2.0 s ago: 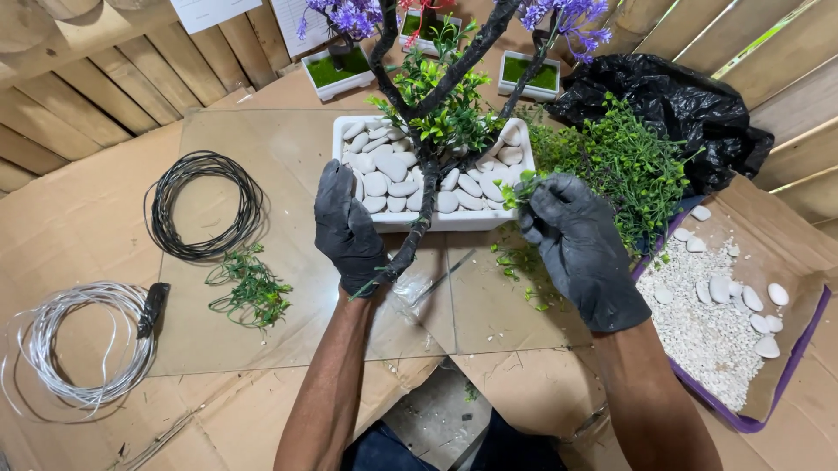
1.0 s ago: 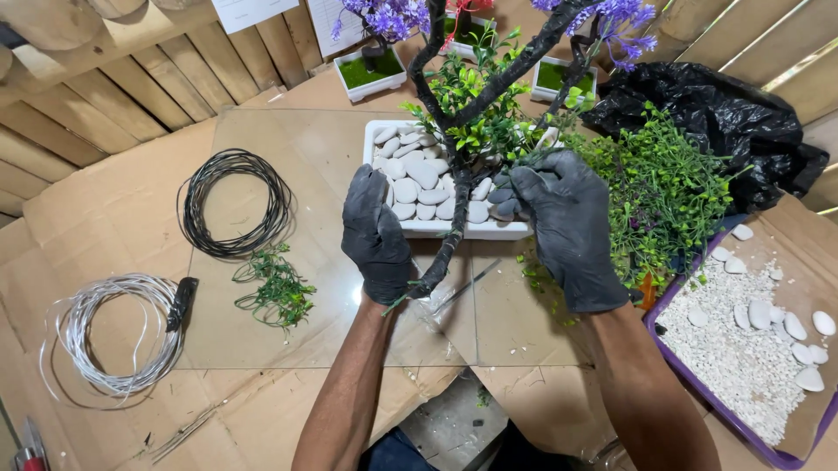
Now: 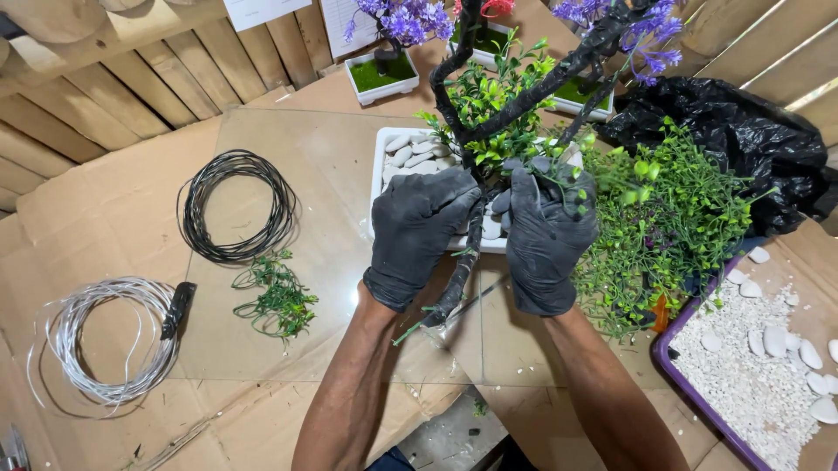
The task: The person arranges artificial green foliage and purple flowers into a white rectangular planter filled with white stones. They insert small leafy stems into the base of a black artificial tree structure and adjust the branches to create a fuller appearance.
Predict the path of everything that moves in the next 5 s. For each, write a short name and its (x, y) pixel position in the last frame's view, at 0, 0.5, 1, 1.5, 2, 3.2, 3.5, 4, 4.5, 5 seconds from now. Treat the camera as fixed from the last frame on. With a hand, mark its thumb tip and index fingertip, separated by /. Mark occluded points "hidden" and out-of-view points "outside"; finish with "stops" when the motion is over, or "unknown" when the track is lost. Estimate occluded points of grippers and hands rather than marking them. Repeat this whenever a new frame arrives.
long green leafy sprig: (566, 181) (561, 165) (554, 162) (553, 165) (542, 174) (548, 161) stops
left hand: (475, 195)/(473, 180) (479, 201)/(482, 177) (479, 200)/(480, 177) (484, 200)/(481, 182) (476, 199)/(477, 181) (466, 193)/(457, 189) (443, 174)/(456, 182) (434, 171)/(448, 171) (438, 175)/(450, 171) (441, 176)/(452, 175)
right hand: (523, 163)/(518, 166) (511, 160)/(525, 154) (508, 159)/(516, 160) (501, 162)/(509, 166) (498, 171)/(507, 179) (600, 298)/(597, 292) (587, 294)/(586, 294) (588, 291)/(577, 295) stops

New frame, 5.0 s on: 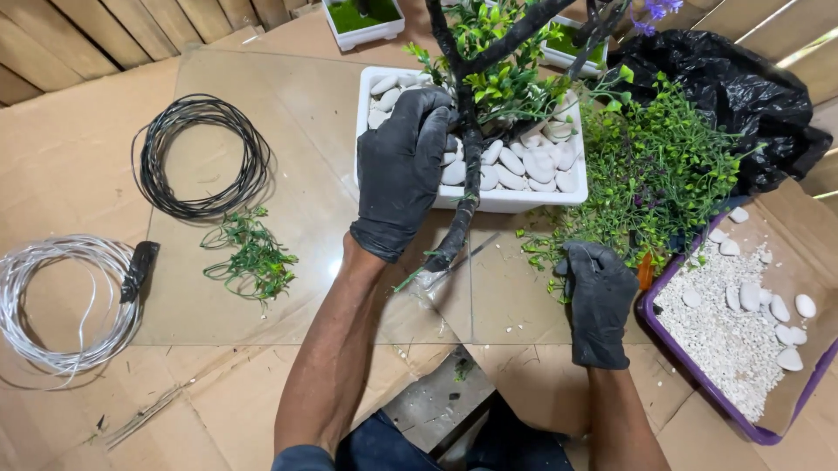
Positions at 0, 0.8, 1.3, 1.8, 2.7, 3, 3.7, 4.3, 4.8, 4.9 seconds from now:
bright green leafy sprig: (271, 268) (271, 268) (271, 268) (271, 268) (271, 268) (271, 268) (271, 268) (290, 264) (435, 258) (441, 258)
dark green sprig with looped stem: (247, 264) (247, 264) (247, 264) (247, 264) (247, 264) (247, 264) (247, 264) (281, 262) (429, 272) (436, 272)
left hand: (439, 106)/(451, 106) (455, 106)/(457, 101) (454, 106)/(458, 100) (454, 109)/(458, 100) (441, 99)/(451, 91) (437, 96)/(448, 89) (359, 269)/(355, 250) (292, 286)/(268, 253) (418, 265)/(408, 250) (424, 265)/(411, 250)
right hand: (576, 244)/(569, 245) (661, 271)/(638, 253) (678, 231)/(685, 211) (575, 183)/(570, 174) (651, 159)/(664, 152) (674, 171)/(689, 167) (598, 245)/(601, 236) (582, 266)/(579, 246) (553, 287)/(571, 258) (519, 293)/(529, 259)

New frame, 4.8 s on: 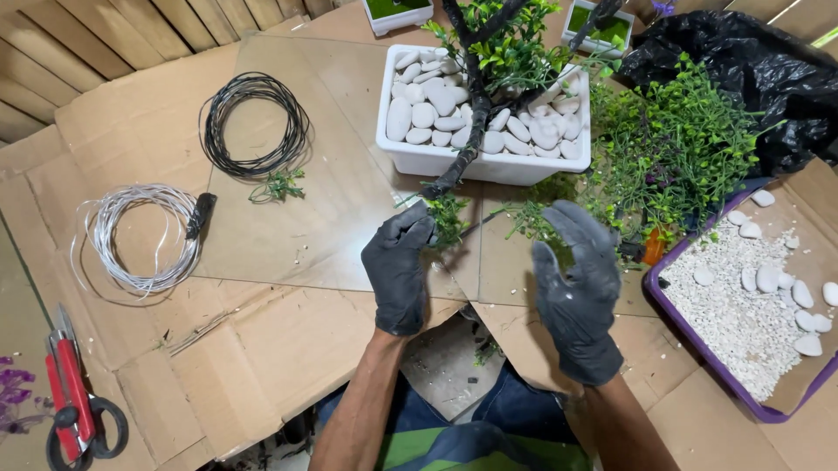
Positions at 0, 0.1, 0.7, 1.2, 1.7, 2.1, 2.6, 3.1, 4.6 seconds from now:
bright green leafy sprig: (446, 217) (452, 217) (453, 225) (440, 228) (451, 223) (467, 236) (517, 237) (561, 171) (525, 87)
left hand: (430, 221)/(422, 208) (435, 221)/(426, 208) (449, 245)/(455, 223) (425, 215)/(420, 203) (476, 247)/(470, 220) (461, 237)/(468, 215) (499, 232)/(509, 210) (495, 222)/(498, 191) (458, 75)/(448, 13)
right hand: (546, 238)/(562, 209) (514, 240)/(525, 210) (494, 206)/(501, 174) (557, 197)/(567, 183) (490, 220)/(496, 212) (476, 240)/(491, 217) (515, 242)/(518, 227) (536, 178)/(547, 160) (517, 103)/(539, 91)

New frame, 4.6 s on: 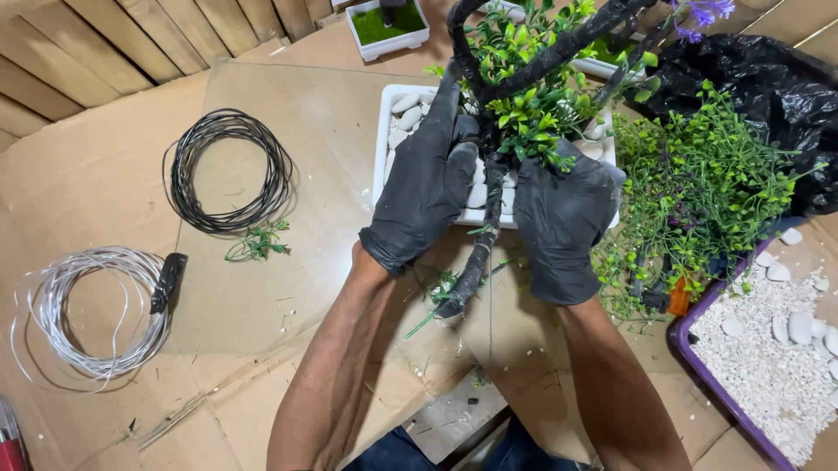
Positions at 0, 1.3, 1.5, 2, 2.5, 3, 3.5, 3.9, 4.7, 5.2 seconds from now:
left hand: (467, 142)/(453, 66) (487, 142)/(484, 88) (486, 147)/(482, 96) (487, 145)/(485, 95) (483, 141)/(489, 113) (484, 141)/(486, 123) (484, 142)/(487, 123) (484, 145)/(485, 133) (488, 144)/(494, 137) (450, 147)/(451, 98)
right hand: (530, 156)/(556, 143) (528, 148)/(535, 150) (528, 146)/(537, 146) (535, 144)/(546, 146) (527, 147)/(542, 148) (518, 148)/(531, 150) (523, 151)/(533, 155) (529, 149)/(540, 157) (523, 162)/(546, 147) (599, 221)/(629, 194)

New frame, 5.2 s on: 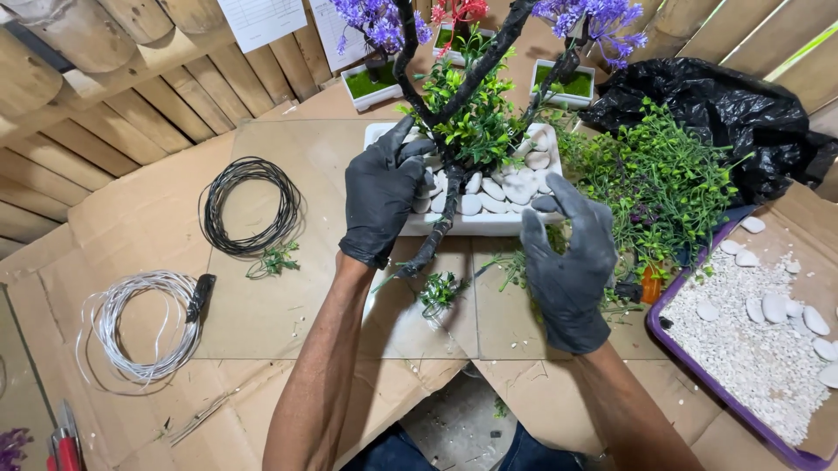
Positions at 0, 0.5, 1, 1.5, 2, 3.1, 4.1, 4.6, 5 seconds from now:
small green sprig: (275, 260) (275, 260) (275, 260) (275, 260) (293, 268) (365, 110) (423, 123) stops
left hand: (415, 161)/(414, 125) (405, 205)/(397, 177) (409, 245)/(396, 221) (343, 262)/(330, 255) (278, 286)/(265, 273) (379, 126)/(364, 129) (416, 145)/(399, 126) (420, 140)/(404, 128) (423, 139)/(405, 124)
right hand: (534, 205)/(551, 180) (505, 275)/(510, 271) (485, 277)/(492, 276) (479, 275)/(484, 276) (481, 276)/(486, 277) (483, 278)/(494, 259) (477, 276)/(475, 273) stops

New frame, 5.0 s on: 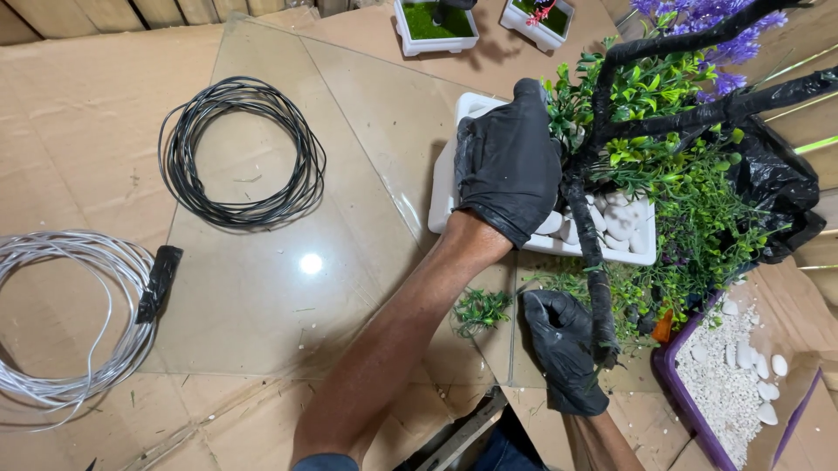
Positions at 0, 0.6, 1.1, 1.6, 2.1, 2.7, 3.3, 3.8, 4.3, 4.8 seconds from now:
small green sprig: (563, 115) (564, 113) (566, 112) (569, 109) (574, 107) (577, 106) (579, 105) (578, 105) (573, 108) (570, 110)
left hand: (559, 139)/(538, 111) (556, 136)/(536, 108) (556, 134)/(539, 113) (548, 126)/(542, 120) (558, 119)/(551, 123) (554, 121)/(550, 111) (556, 119)/(552, 116) (555, 122)/(551, 111) (548, 128)/(548, 116) (554, 132)/(549, 96)
right hand: (530, 298)/(526, 296) (528, 298)/(525, 297) (528, 298)/(526, 296) (528, 300)/(525, 302) (536, 302)/(531, 298) (586, 231)/(603, 206) (589, 213)/(588, 201) (590, 218)/(589, 203) (587, 222)/(594, 202) (587, 226)/(598, 202)

